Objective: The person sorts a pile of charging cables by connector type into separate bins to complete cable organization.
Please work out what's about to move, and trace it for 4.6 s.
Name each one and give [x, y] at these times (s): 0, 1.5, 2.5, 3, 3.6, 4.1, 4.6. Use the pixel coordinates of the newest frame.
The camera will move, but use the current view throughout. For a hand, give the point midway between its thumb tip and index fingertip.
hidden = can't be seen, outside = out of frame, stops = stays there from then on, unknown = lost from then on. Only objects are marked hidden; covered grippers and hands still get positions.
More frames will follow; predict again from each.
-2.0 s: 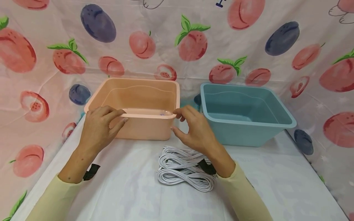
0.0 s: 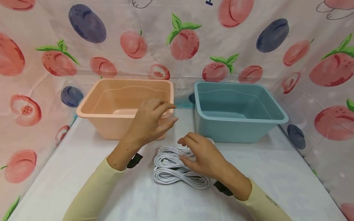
coiled white charging cable: [181, 157] [186, 155] [188, 155] [190, 155] [195, 155] [203, 149] [212, 142]
left hand: [177, 114] [205, 117] stops
right hand: [180, 151] [186, 164] [189, 161] [192, 158] [199, 155] [207, 149] [214, 142]

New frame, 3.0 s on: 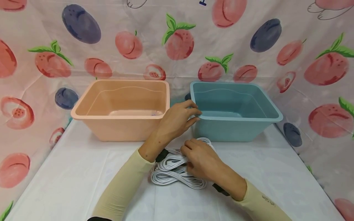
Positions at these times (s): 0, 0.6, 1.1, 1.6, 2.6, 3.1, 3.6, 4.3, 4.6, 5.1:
coiled white charging cable: [187, 155] [192, 154] [199, 148] [208, 141] [226, 122] [231, 115] [234, 109] [232, 108] [227, 114] hidden
right hand: [189, 158] [196, 155] [203, 148] [210, 141] [227, 123] [232, 115] [236, 109] [233, 108] [232, 108] [230, 112]

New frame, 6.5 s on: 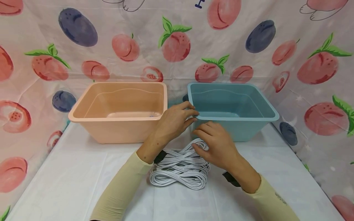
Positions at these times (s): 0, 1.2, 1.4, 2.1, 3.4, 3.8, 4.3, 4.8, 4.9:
coiled white charging cable: [187, 152] [187, 152] [187, 153] [187, 153] [198, 144] [207, 137] [220, 130] [229, 121] [230, 119]
right hand: [193, 140] [182, 158] [183, 158] [186, 156] [199, 145] [207, 139] [221, 133] [231, 124] [231, 122]

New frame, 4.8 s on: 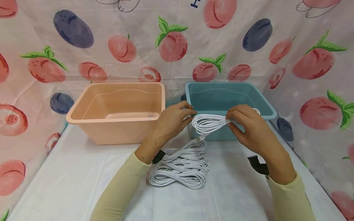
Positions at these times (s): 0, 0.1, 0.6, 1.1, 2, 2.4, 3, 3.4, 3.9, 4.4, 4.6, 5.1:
coiled white charging cable: [226, 120] [227, 118] [231, 112] [230, 109] hidden hidden hidden hidden hidden hidden hidden hidden
right hand: [228, 124] [229, 122] [233, 112] [234, 109] [219, 118] [208, 127] [195, 140] [189, 143] [185, 147] [184, 151] stops

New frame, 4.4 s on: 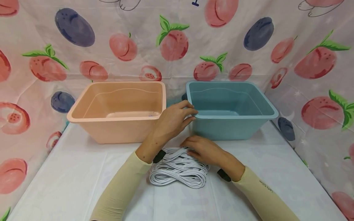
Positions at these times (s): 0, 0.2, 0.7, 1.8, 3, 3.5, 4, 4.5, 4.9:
coiled white charging cable: [186, 150] [186, 150] [187, 150] [196, 143] [223, 123] [234, 112] [239, 106] [227, 113] hidden
right hand: [184, 150] [185, 150] [186, 151] [196, 142] [223, 125] [234, 111] [239, 106] [239, 109] [233, 112]

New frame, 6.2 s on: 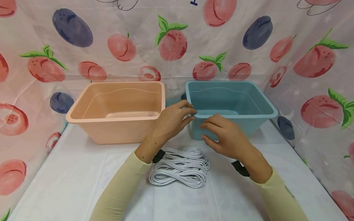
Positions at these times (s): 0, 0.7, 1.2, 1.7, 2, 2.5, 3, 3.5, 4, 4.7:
right hand: [202, 134] [188, 143] [183, 147] [181, 150] [180, 152] [180, 152] [184, 152] [185, 151] [183, 153] [190, 148]

